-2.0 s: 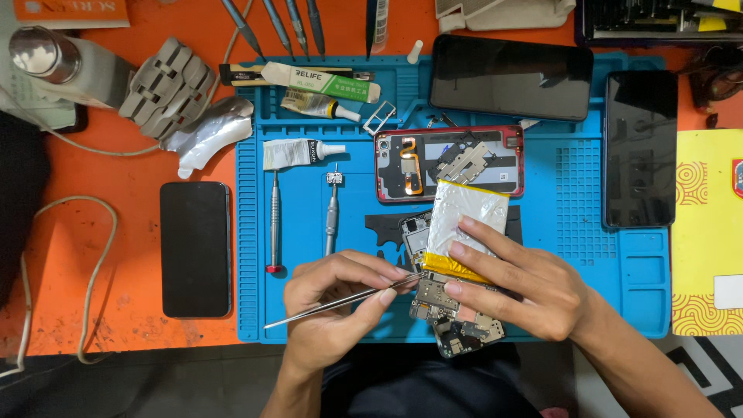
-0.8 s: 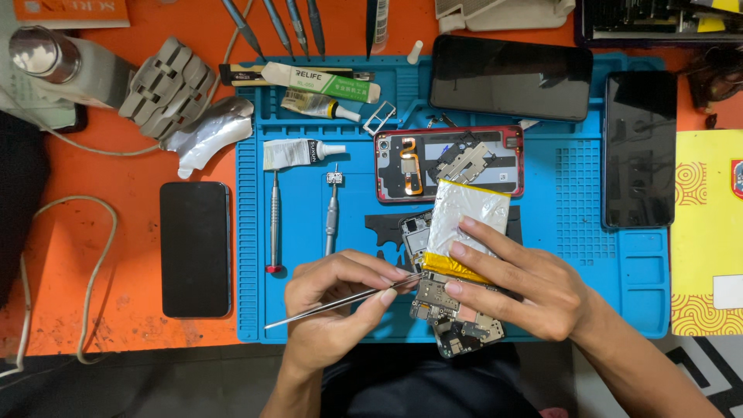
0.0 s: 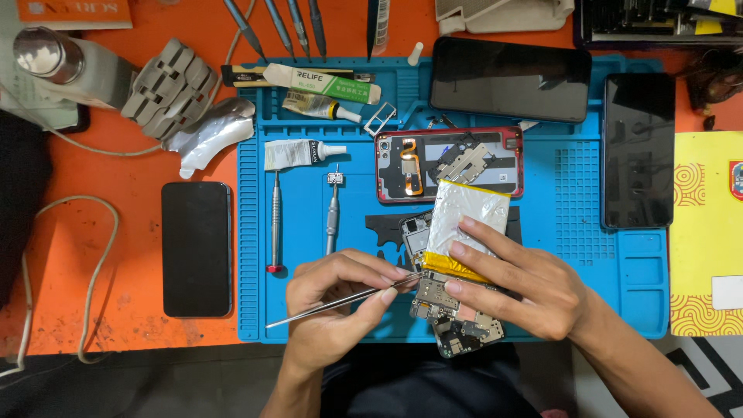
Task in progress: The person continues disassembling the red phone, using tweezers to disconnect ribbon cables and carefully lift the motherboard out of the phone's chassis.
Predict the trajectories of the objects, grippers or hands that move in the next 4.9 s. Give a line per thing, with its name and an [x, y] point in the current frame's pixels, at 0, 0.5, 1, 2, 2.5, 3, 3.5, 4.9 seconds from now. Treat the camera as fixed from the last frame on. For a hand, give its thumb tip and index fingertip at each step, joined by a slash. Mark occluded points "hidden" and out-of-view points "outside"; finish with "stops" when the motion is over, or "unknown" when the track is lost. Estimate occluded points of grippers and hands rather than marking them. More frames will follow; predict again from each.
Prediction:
metal tweezers: [342, 302] [343, 302] [333, 301] [356, 226] stops
phone motherboard with copper shield: [455, 303] [456, 302] [475, 299] [444, 249] [443, 251] [439, 254] stops
silver phone battery with yellow edges: [467, 230] [467, 230] [472, 227] [429, 303] [433, 311] [432, 315] [432, 313] [426, 312]
left hand: [396, 290]/[388, 286] [396, 291]/[388, 287] [351, 260]/[361, 245] [418, 257]/[412, 265] [429, 261]/[400, 286] [433, 257]/[390, 287] [432, 256]/[387, 284] [438, 263]/[401, 289]
right hand: [462, 307]/[455, 282] [461, 308]/[454, 281] [471, 303]/[469, 272] [457, 267]/[430, 252] [453, 263]/[431, 257] [449, 264]/[427, 259] [463, 253]/[434, 244] [455, 267]/[439, 256]

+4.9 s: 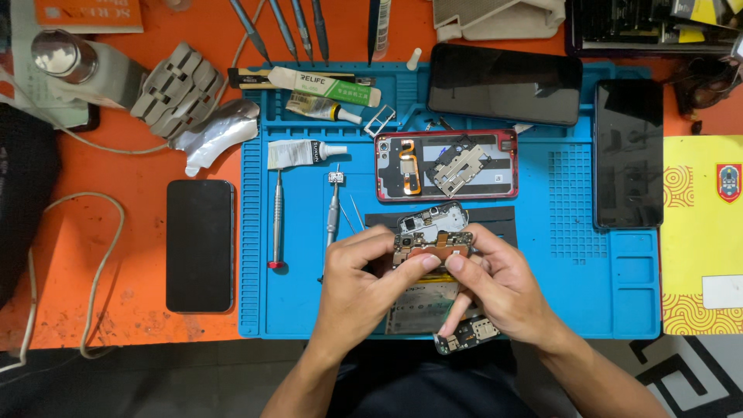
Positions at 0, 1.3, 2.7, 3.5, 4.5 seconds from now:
right hand: [450, 261]/[436, 252] [454, 255]/[438, 253] [452, 257]/[441, 257] [449, 262]/[444, 256] [449, 261]/[452, 264]

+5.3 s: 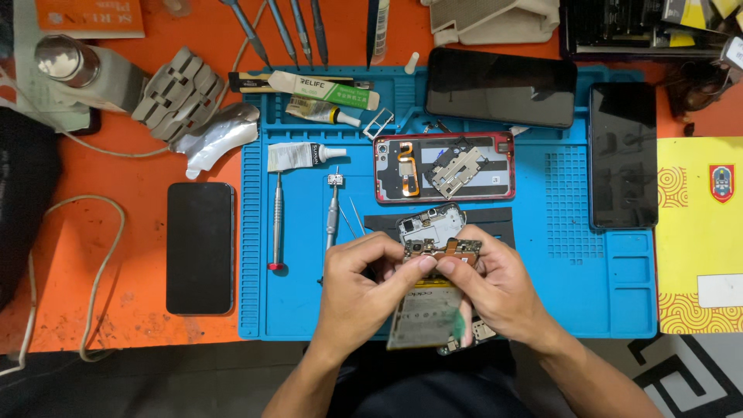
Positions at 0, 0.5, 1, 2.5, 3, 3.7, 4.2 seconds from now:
phone motherboard with copper shield: [442, 252] [456, 241] [449, 234] [426, 234] [432, 240] [425, 235] [451, 210]
silver phone battery with yellow edges: [425, 313] [436, 288] [424, 294] [430, 297] [439, 290] [433, 289] [452, 270]
left hand: [431, 258]/[404, 279] [430, 267]/[424, 243] [419, 248]/[417, 245] [418, 251]/[403, 241] [430, 253]/[412, 267] [422, 245]/[407, 265] [439, 265]/[422, 230]
right hand: [440, 262]/[450, 269] [466, 240]/[467, 246] [456, 247]/[450, 243] [452, 261]/[423, 238] [464, 245]/[439, 248] [456, 243]/[435, 249] [485, 232]/[464, 215]

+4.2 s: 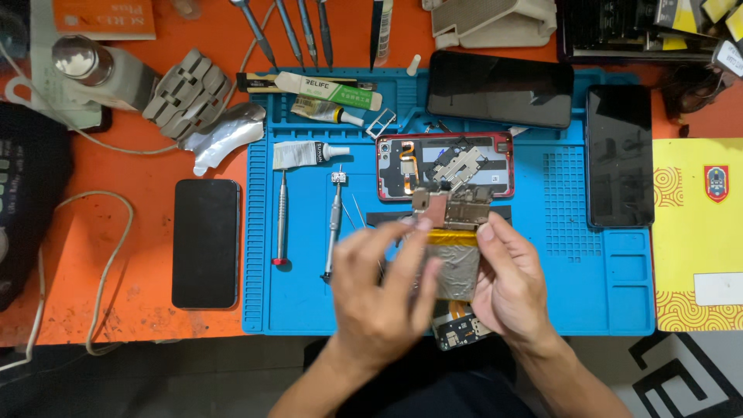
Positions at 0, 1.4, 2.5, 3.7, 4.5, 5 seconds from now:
phone motherboard with copper shield: [450, 208] [459, 207] [440, 230] [419, 217] [419, 218] [399, 213]
silver phone battery with yellow edges: [452, 266] [418, 273] [431, 289] [423, 268] [430, 272] [451, 262]
left hand: [438, 257]/[422, 223] [392, 255]/[432, 220] [415, 242]/[421, 255] [400, 239]/[393, 262] [402, 243]/[400, 259] [378, 236]/[388, 253]
right hand: [483, 229]/[463, 213] [476, 224]/[474, 213] [462, 246]/[485, 199] [451, 249]/[452, 229] [452, 257]/[459, 226] [474, 244]/[490, 207]

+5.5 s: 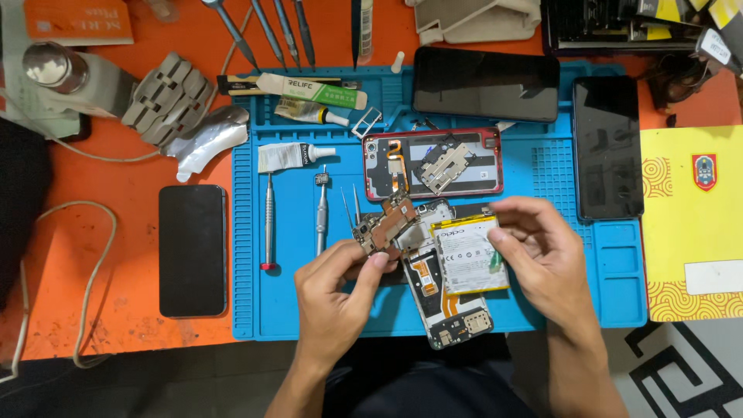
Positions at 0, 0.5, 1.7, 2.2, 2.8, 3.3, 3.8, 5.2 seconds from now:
phone motherboard with copper shield: [385, 225] [395, 230] [396, 228] [396, 230] [395, 231] [415, 237] [438, 252] [385, 245]
silver phone battery with yellow edges: [470, 255] [456, 294] [443, 283] [443, 282] [505, 252] [503, 248] [505, 241] [505, 241]
left hand: [382, 256]/[389, 258] [379, 257]/[386, 260] [384, 260]/[384, 262] [384, 260]/[387, 258] [382, 261]/[386, 258] [397, 262]/[397, 256] [414, 267]/[411, 255] [364, 270]/[355, 262]
right hand: [491, 235]/[494, 211] [471, 271]/[463, 256] [457, 281]/[455, 243] [443, 297]/[452, 242] [526, 258]/[529, 222] [500, 241]/[518, 216] [467, 255]/[468, 248] [458, 264]/[459, 216]

